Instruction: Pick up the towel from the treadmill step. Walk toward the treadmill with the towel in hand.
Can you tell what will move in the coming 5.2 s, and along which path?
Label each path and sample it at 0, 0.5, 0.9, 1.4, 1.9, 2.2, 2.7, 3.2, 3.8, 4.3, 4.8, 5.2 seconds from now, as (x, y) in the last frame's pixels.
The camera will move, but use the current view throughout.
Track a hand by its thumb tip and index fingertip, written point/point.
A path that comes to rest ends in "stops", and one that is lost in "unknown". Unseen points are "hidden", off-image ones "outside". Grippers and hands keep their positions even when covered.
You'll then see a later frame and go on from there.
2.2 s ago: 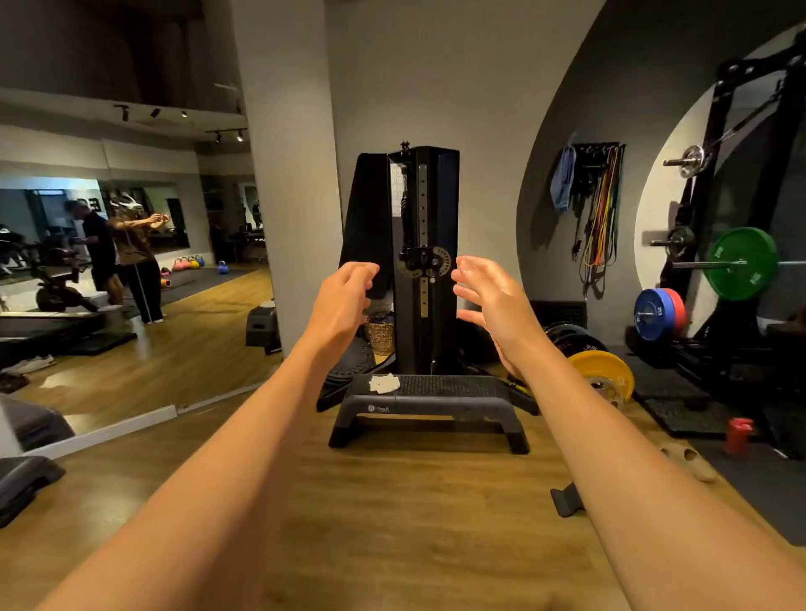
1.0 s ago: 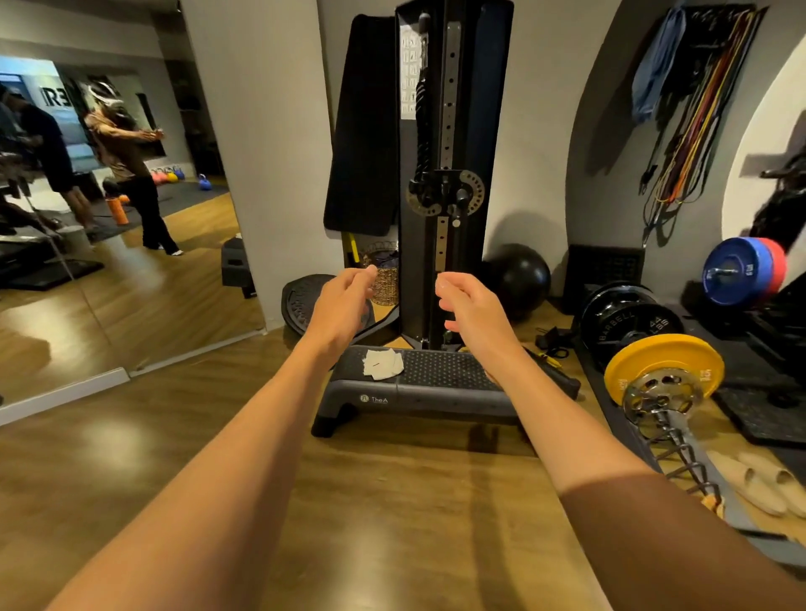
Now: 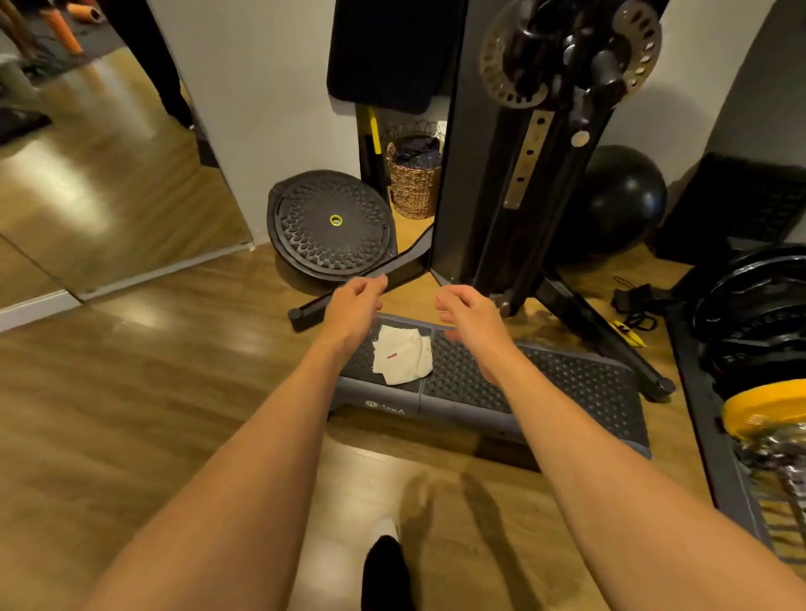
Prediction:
white towel with purple tag: (402, 355) (402, 355) (401, 351) (399, 348) (285, 266) (74, 215) outside hidden hidden hidden hidden hidden
left hand: (382, 276)/(387, 289) (380, 301)/(383, 309) (382, 340)/(382, 344) (389, 339)/(382, 343) (256, 246)/(256, 253) (37, 195)/(20, 194) outside unknown
right hand: (439, 286)/(435, 287) (409, 308)/(410, 312) (409, 344)/(423, 344) (402, 342)/(404, 341) (279, 243)/(283, 255) (67, 183)/(73, 199) outside unknown

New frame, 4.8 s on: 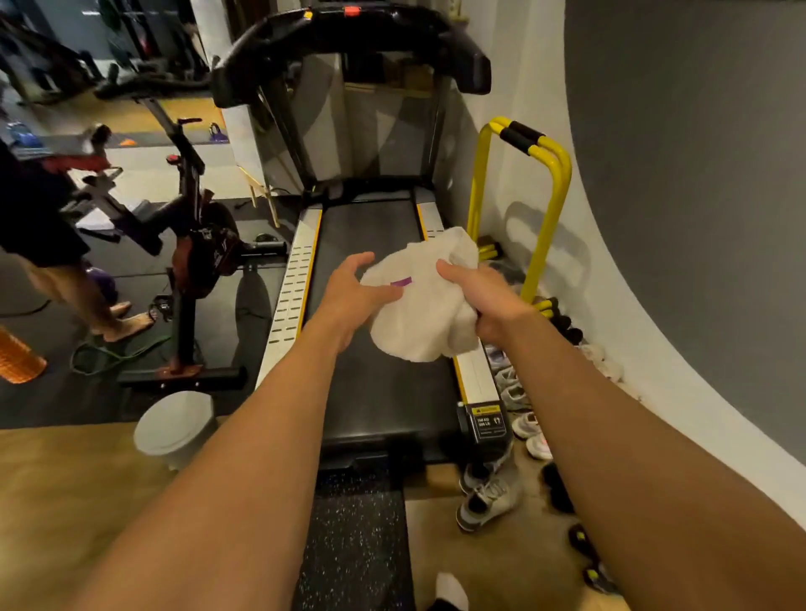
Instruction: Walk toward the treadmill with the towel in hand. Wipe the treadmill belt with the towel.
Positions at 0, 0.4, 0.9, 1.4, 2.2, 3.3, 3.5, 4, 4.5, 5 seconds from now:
white towel with purple tag: (424, 296) (385, 222) (337, 178) (351, 109) (353, 120) (358, 202) (356, 215) (348, 218) stops
left hand: (405, 287)/(379, 250) (370, 210)/(370, 206) (325, 171)/(328, 174) (340, 108)/(345, 110) (348, 116)/(348, 121) (353, 211)/(355, 211) (337, 221)/(339, 222) (335, 223)/(331, 221) stops
right hand: (435, 263)/(436, 267) (387, 195)/(389, 205) (335, 159)/(340, 170) (345, 96)/(348, 100) (345, 112)/(349, 120) (356, 200)/(359, 199) (353, 219)/(354, 215) (349, 222)/(345, 218) stops

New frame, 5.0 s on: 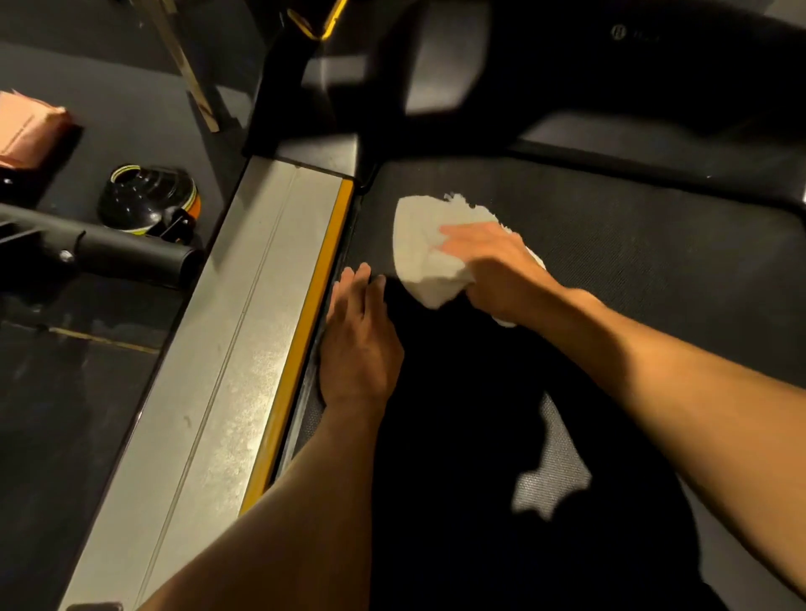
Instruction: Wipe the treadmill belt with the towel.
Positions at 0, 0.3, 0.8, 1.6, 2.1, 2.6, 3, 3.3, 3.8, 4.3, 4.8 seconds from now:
white towel with purple tag: (453, 251) (482, 208) (519, 223) (463, 186) (459, 193) (437, 211) (493, 233) (553, 239) (693, 231) (715, 208) (718, 224)
left hand: (387, 302)/(371, 266) (383, 299)/(365, 263) (390, 316)/(379, 279) (336, 251)/(324, 211) (340, 247)/(325, 215) (336, 249)/(324, 213) (334, 248)/(321, 214) (338, 259)/(323, 218) (393, 247)/(372, 211) (397, 252)/(368, 211) (389, 247)/(369, 224)
right hand: (475, 279)/(437, 251) (486, 231)/(465, 198) (487, 249)/(514, 213) (469, 176)/(460, 171) (449, 178)/(446, 159) (421, 223)/(424, 198) (490, 238)/(488, 235) (547, 229)/(550, 226) (668, 210)/(674, 220) (702, 194)/(698, 200) (683, 224)/(690, 223)

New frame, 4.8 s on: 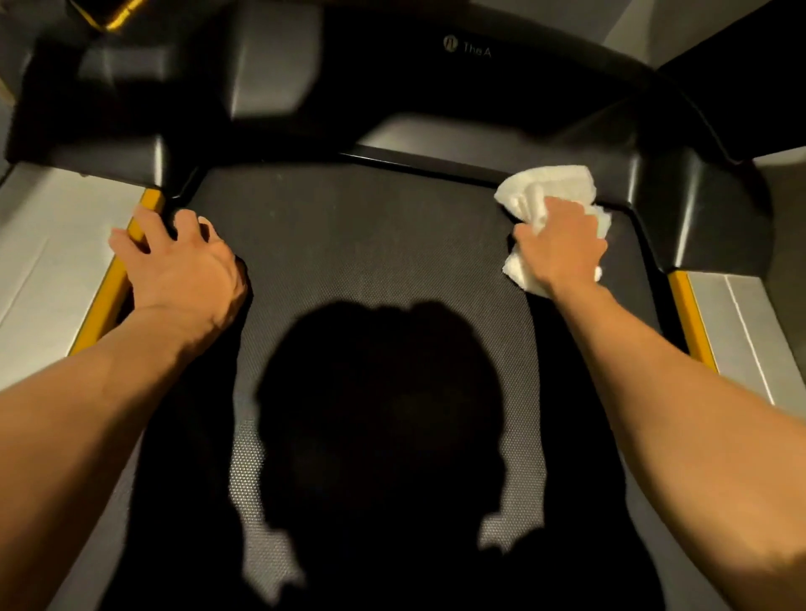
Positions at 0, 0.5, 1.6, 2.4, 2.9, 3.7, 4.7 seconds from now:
white towel with purple tag: (552, 224) (558, 263) (429, 370) (302, 355) (239, 398) (240, 398) (176, 475)
left hand: (212, 265)/(191, 241) (218, 287)/(212, 236) (269, 325)/(263, 268) (134, 393)/(154, 326) (94, 388)/(106, 325) (33, 451)/(63, 368) (48, 438)/(55, 385)
right hand: (522, 226)/(531, 224) (551, 265)/(546, 265) (427, 390)/(411, 355) (288, 375)/(279, 331) (237, 415)/(221, 371) (219, 408)/(180, 377) (202, 459)/(185, 398)

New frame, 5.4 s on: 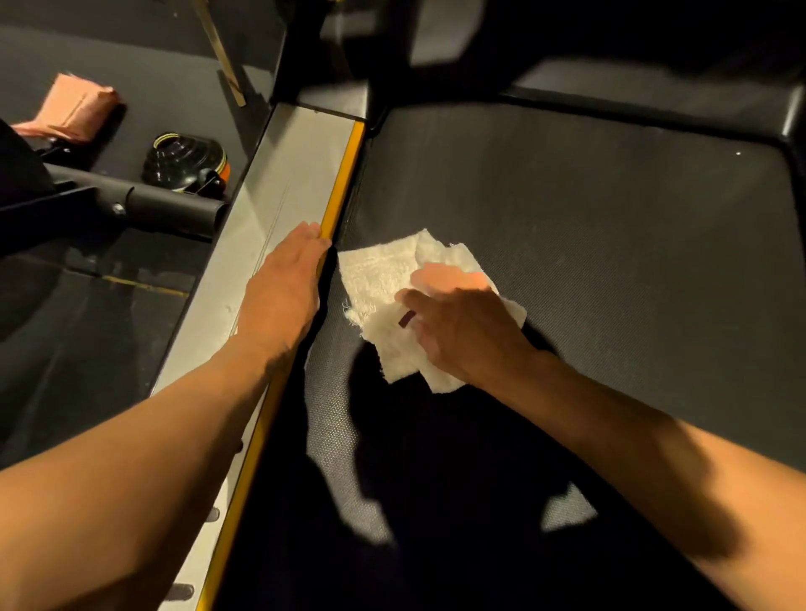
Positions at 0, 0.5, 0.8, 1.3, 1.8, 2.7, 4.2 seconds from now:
white towel with purple tag: (417, 305) (424, 284) (439, 252) (414, 215) (403, 262) (405, 265) (430, 324)
left hand: (314, 273)/(325, 239) (323, 276)/(326, 239) (314, 276)/(323, 238) (316, 276)/(324, 237) (301, 288)/(304, 245) (306, 287)/(304, 241) (311, 287)/(306, 243)
right hand: (409, 328)/(399, 295) (436, 274)/(411, 256) (424, 322)/(426, 268) (430, 231)/(424, 198) (424, 263)/(397, 231) (422, 268)/(396, 240) (435, 355)/(432, 312)

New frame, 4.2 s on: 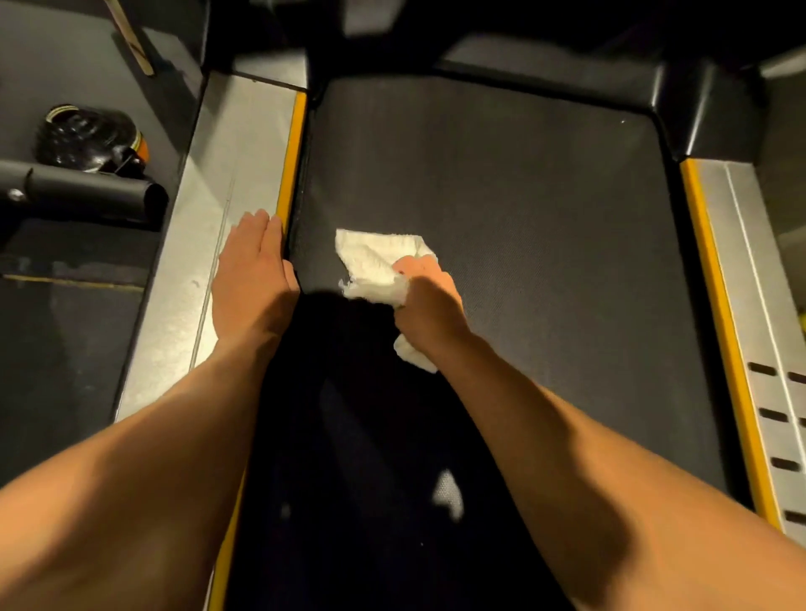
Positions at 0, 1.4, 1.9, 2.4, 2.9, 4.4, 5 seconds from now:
white towel with purple tag: (394, 280) (487, 263) (494, 337) (538, 362) (575, 342) (627, 342) (581, 413)
left hand: (279, 255)/(267, 213) (390, 311)/(382, 270) (397, 340)/(394, 283) (411, 360)/(419, 301) (416, 367)/(418, 312) (487, 364)/(460, 337) (475, 369)/(458, 331)
right hand: (402, 307)/(395, 270) (528, 282)/(507, 266) (532, 351)/(505, 343) (590, 376)/(568, 377) (620, 373)/(600, 366) (654, 379)/(641, 344) (619, 431)/(597, 428)

